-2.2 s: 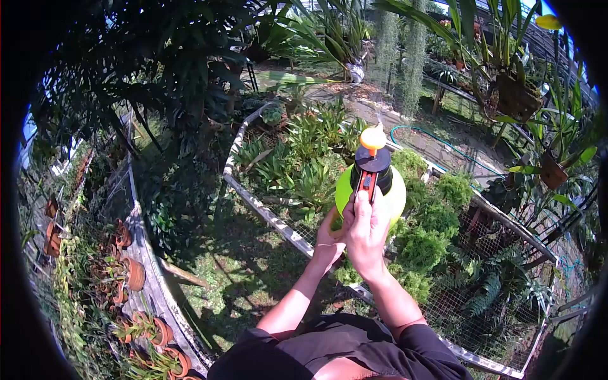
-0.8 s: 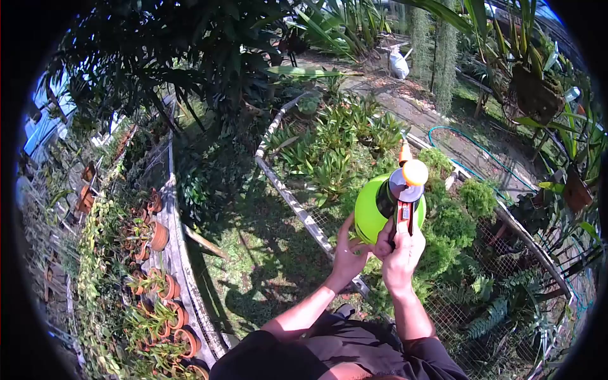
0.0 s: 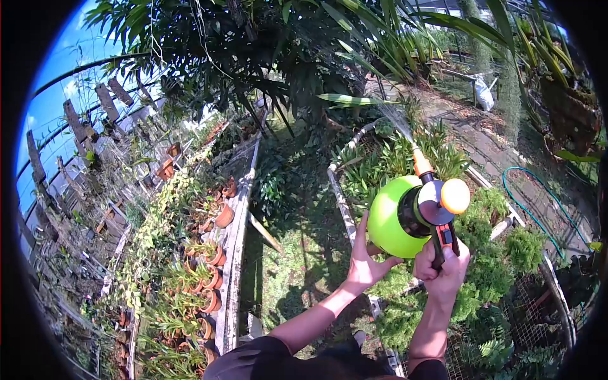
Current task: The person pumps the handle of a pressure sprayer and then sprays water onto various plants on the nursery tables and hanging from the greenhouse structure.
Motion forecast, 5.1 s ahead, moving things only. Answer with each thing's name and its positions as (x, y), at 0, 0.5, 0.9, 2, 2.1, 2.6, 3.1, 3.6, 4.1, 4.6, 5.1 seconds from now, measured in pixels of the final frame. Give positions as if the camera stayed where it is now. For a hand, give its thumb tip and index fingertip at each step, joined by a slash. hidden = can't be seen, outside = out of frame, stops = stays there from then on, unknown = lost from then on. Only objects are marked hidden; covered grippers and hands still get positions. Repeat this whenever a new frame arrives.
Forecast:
lime green pressure sprayer: (410, 214) (377, 186) (400, 185) (376, 195) (371, 197) (370, 176) outside hidden hidden hidden hidden
left hand: (402, 258)/(368, 214) (374, 241)/(348, 209) (379, 243)/(325, 197) (366, 254)/(339, 214) (366, 252)/(341, 216) (360, 240)/(327, 195) (359, 354)/(273, 246) outside unknown
right hand: (449, 244)/(431, 256) (402, 189)/(392, 205) (479, 224)/(448, 242) (401, 195)/(391, 219) (394, 184)/(378, 207) (406, 185)/(392, 211) unknown

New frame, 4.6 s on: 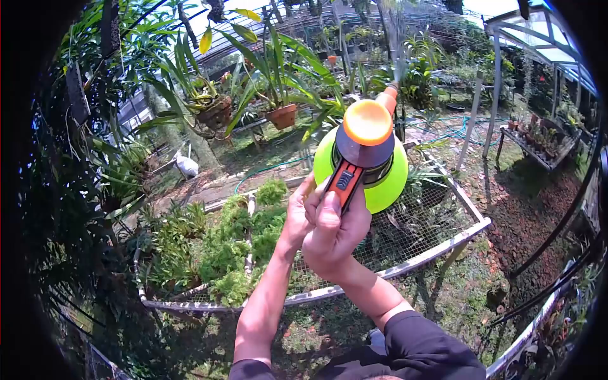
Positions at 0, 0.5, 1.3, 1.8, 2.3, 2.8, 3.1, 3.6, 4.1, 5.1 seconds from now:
lime green pressure sprayer: (362, 163) (491, 137) (538, 103) (555, 102) (519, 156) (462, 178) (455, 174) (401, 192) (356, 138) (269, 141)
left hand: (329, 205)/(323, 168) (456, 186)/(443, 146) (515, 146)/(503, 107) (537, 141)/(523, 105) (502, 198)/(492, 157) (447, 217)/(433, 190) (447, 217)/(429, 189) (383, 228)/(378, 207) (349, 172)/(345, 151) (275, 171)/(273, 162)
right hand: (329, 199)/(321, 180) (489, 125)/(477, 127) (550, 81)/(539, 83) (570, 78)/(560, 79) (545, 138)/(538, 142) (483, 156)/(476, 162) (462, 156)/(457, 165) (392, 175)/(384, 174) (331, 131)/(329, 127) (242, 150)/(242, 149)

